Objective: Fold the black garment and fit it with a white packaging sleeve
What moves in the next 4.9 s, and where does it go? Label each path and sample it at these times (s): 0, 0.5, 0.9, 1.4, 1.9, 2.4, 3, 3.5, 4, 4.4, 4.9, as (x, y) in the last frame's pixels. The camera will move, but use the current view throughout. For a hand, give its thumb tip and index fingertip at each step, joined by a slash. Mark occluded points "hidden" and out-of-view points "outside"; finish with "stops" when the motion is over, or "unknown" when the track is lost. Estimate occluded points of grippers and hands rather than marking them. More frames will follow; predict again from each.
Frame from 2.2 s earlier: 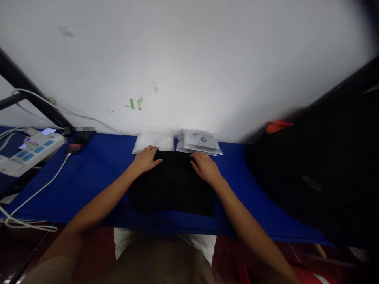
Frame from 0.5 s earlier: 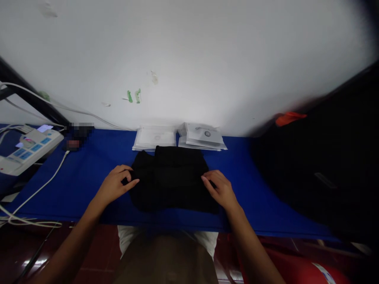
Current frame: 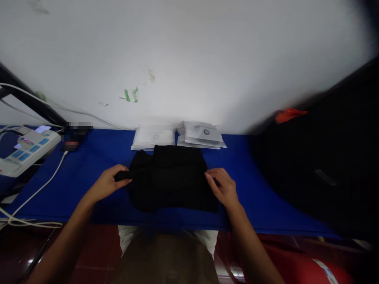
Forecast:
black garment: (168, 177) (178, 174) (176, 175) (176, 173) (182, 173) (183, 173) (186, 175) (192, 180) (202, 182) (202, 185) (202, 186)
left hand: (131, 178)/(126, 177) (155, 173)/(156, 163) (142, 169)/(136, 165) (147, 171)/(142, 170) (160, 182)/(165, 172) (150, 177)/(158, 168) (168, 175)/(174, 171) (182, 173)/(182, 164) (149, 147)/(149, 148) (143, 144)/(143, 146) (143, 144)/(143, 145)
right hand: (207, 176)/(205, 179) (210, 174)/(209, 179) (209, 174)/(209, 180) (209, 174)/(210, 180) (209, 174)/(210, 181) (209, 174)/(210, 180) (198, 186)/(201, 171) (200, 189)/(194, 180) (197, 189)/(203, 166) (203, 187)/(197, 176) (199, 186)/(200, 179)

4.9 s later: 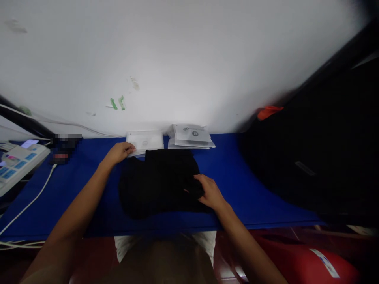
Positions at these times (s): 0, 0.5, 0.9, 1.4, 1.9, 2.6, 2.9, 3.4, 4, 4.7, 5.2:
black garment: (194, 187) (193, 186) (191, 187) (192, 188) (187, 187) (171, 177) (169, 179) (166, 175) (166, 180) hidden hidden
white packaging sleeve: (145, 142) (145, 142) (159, 148) (160, 153) (167, 156) (156, 153) (155, 158) (153, 162) (160, 166) stops
left hand: (135, 150)/(135, 151) (135, 147)/(134, 149) (147, 162)/(154, 161) (152, 173)/(158, 173) (156, 175)/(165, 167) (154, 179)/(162, 161) (156, 184)/(166, 164) (155, 190)/(169, 166) (158, 188)/(169, 173) (153, 182)/(159, 178) (147, 177)/(156, 175)
right hand: (191, 188)/(191, 180) (188, 189)/(189, 177) (191, 194)/(185, 178) (190, 192)/(187, 182) (190, 195)/(183, 183) (182, 181)/(171, 175) (178, 176)/(170, 170) (166, 181)/(161, 171) (165, 183)/(159, 173) (150, 186)/(151, 186) (157, 175)/(155, 175)

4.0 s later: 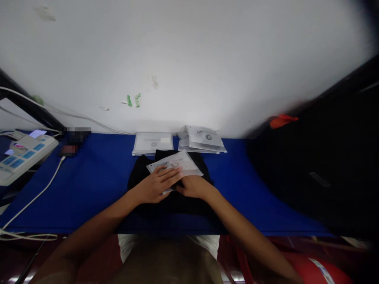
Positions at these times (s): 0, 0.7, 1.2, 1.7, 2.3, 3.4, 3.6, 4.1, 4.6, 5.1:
white packaging sleeve: (175, 167) (181, 169) (178, 168) (174, 165) (174, 173) (202, 137) stops
black garment: (173, 202) (173, 202) (173, 202) (173, 202) (173, 202) (173, 202) (173, 202) (173, 202) (178, 190) (179, 191)
left hand: (170, 189)/(184, 175) (168, 183)/(175, 179) (162, 177)/(172, 176) (149, 166)/(158, 165) (167, 179)/(170, 165) (172, 193)/(172, 170) (172, 192)/(173, 170) (158, 217)/(157, 203) (143, 215)/(148, 216) (141, 199)/(144, 203)
right hand: (175, 185)/(170, 174) (166, 187)/(167, 186) (172, 176)/(170, 176) (200, 164)/(199, 163) (190, 179)/(176, 170) (204, 146)/(202, 132) (195, 147)/(199, 133) (196, 208)/(193, 187) (207, 215)/(199, 211) (201, 220)/(197, 207)

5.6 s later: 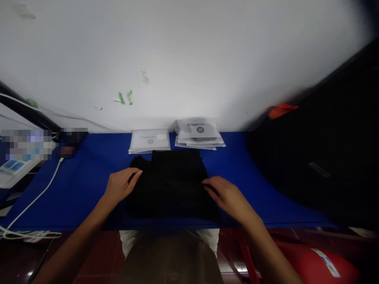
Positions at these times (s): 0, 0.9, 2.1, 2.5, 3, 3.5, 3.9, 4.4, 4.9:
black garment: (171, 178) (172, 171) (170, 179) (170, 179) (168, 178) (179, 177) (176, 178) (174, 172) (183, 179)
left hand: (140, 172)/(140, 171) (160, 176)/(167, 169) (136, 183)/(141, 179) (138, 185)/(137, 173) (135, 175)/(130, 172) (164, 191)/(167, 174) (156, 183)/(151, 173) (146, 166)/(142, 166) (170, 189)/(173, 174)
right hand: (207, 187)/(201, 184) (187, 169)/(179, 154) (198, 182)/(197, 184) (199, 181)/(198, 183) (202, 179)/(201, 181) (202, 179)/(201, 181) (202, 178)/(202, 181) (212, 173)/(210, 173) (209, 175)/(207, 175)

